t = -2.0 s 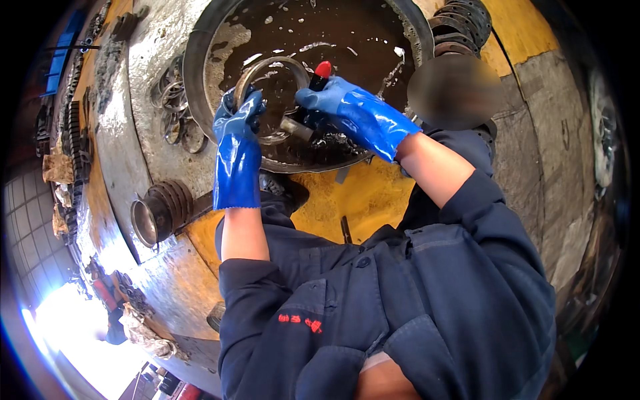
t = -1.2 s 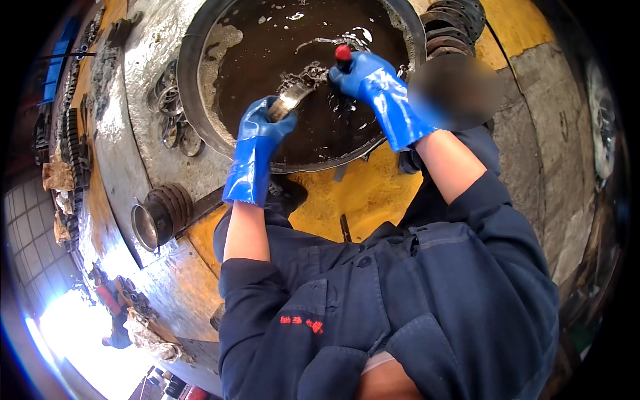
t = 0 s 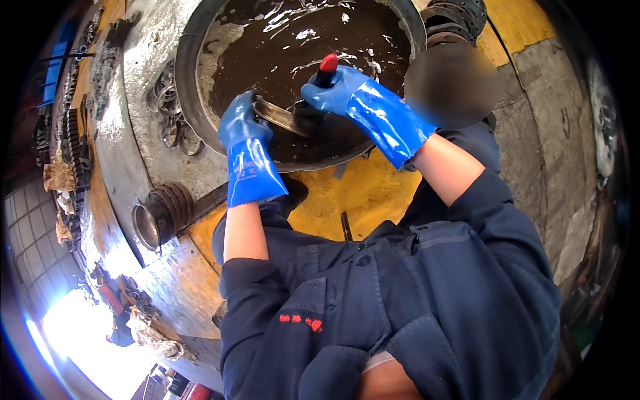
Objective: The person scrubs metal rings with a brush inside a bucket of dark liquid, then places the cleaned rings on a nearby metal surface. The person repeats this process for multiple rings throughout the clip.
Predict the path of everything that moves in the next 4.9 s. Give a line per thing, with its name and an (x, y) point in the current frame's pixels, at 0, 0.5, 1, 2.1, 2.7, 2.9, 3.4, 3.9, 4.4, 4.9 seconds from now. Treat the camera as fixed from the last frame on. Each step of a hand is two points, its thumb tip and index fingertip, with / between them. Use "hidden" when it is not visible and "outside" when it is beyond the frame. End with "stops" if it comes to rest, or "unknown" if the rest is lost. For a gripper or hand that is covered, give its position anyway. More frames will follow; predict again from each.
shiny metal ring: (281, 117) (292, 107) (292, 95) (274, 110) (277, 101) (267, 97) (275, 95) (281, 100) (271, 99) (275, 104)
brush with red-tipped black handle: (317, 90) (323, 95) (296, 138) (301, 92) (345, 61) (342, 70) (322, 85) (331, 80) (295, 77) (342, 71)
left hand: (258, 117)/(251, 99) (284, 102)/(293, 106) (257, 87)/(276, 95) (239, 89)/(278, 102) (208, 105)/(251, 102) (200, 104)/(238, 102) (249, 99)/(260, 95) (285, 112)/(278, 106) (279, 112)/(271, 99) (268, 108)/(257, 102)
right hand: (306, 94)/(316, 95) (318, 94)/(327, 91) (288, 137)/(283, 124) (289, 108)/(285, 100) (334, 54)/(338, 64) (327, 63)/(333, 73) (312, 88)/(323, 85) (325, 78)/(331, 73) (289, 91)/(285, 74) (325, 69)/(333, 82)

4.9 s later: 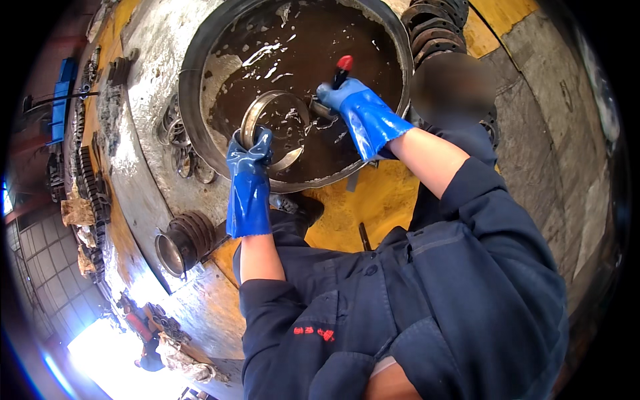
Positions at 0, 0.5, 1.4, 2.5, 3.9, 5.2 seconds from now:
shiny metal ring: (275, 129) (268, 132) (255, 121) (265, 139) (260, 127) (262, 126)
brush with red-tipped black handle: (333, 88) (281, 116) (309, 107) (277, 120) (311, 107) (285, 102)
left hand: (269, 134)/(258, 130) (280, 136)/(273, 129) (238, 135)/(233, 132) (278, 139)/(270, 129) (238, 125)/(235, 132) (257, 127)/(248, 121)
right hand: (317, 89)/(327, 100) (271, 117)/(273, 114) (290, 114)/(304, 120) (268, 128)/(264, 121) (298, 108)/(305, 105) (281, 106)/(273, 93)

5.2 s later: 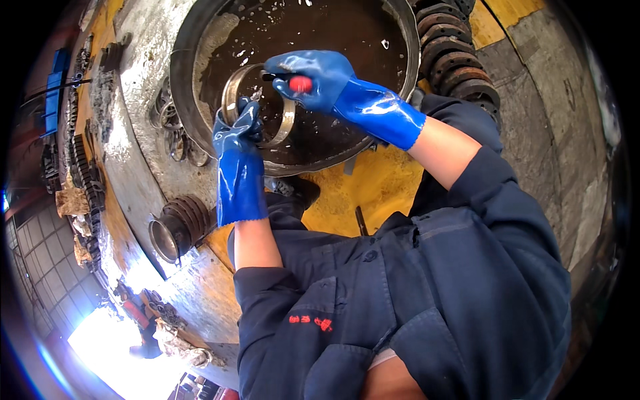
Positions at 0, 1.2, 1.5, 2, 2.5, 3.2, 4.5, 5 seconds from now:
shiny metal ring: (258, 106) (272, 87) (287, 83) (263, 100) (250, 94) (264, 98) (262, 101) (272, 119)
brush with red-tipped black handle: (283, 80) (334, 53) (332, 56) (359, 53) (354, 104) stops
left hand: (252, 106)/(243, 101) (238, 95)/(234, 93) (275, 93)/(271, 92) (249, 115)/(254, 113) (235, 116)/(238, 111) (248, 117)/(251, 113) (247, 122)/(250, 117) (240, 129)/(250, 123)
right hand: (279, 85)/(270, 71) (315, 60)/(310, 60) (330, 65)/(328, 55) (338, 52)/(337, 53) (344, 111)/(357, 103) stops

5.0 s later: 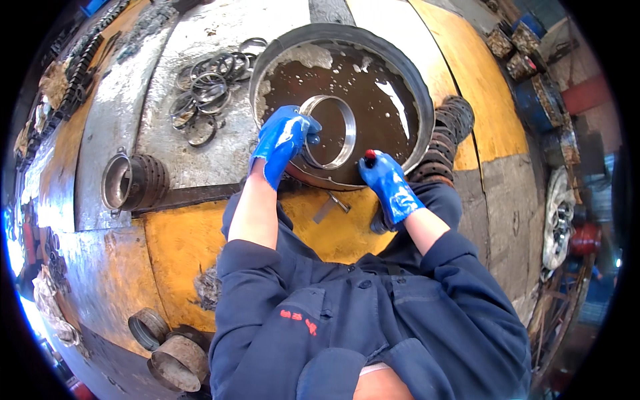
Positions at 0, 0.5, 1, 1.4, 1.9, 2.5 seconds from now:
shiny metal ring: (326, 132) (214, 47) (170, 67) stops
left hand: (308, 121)/(312, 124) (297, 67)/(305, 66) (344, 114)/(337, 108) (354, 110)/(358, 113) (326, 103)/(333, 111) (317, 104)/(327, 115)
right hand: (363, 160)/(368, 160) (363, 161)/(368, 162) (364, 159)/(365, 144) (339, 136)/(318, 128) (435, 260)/(421, 255) (446, 313)/(441, 307)

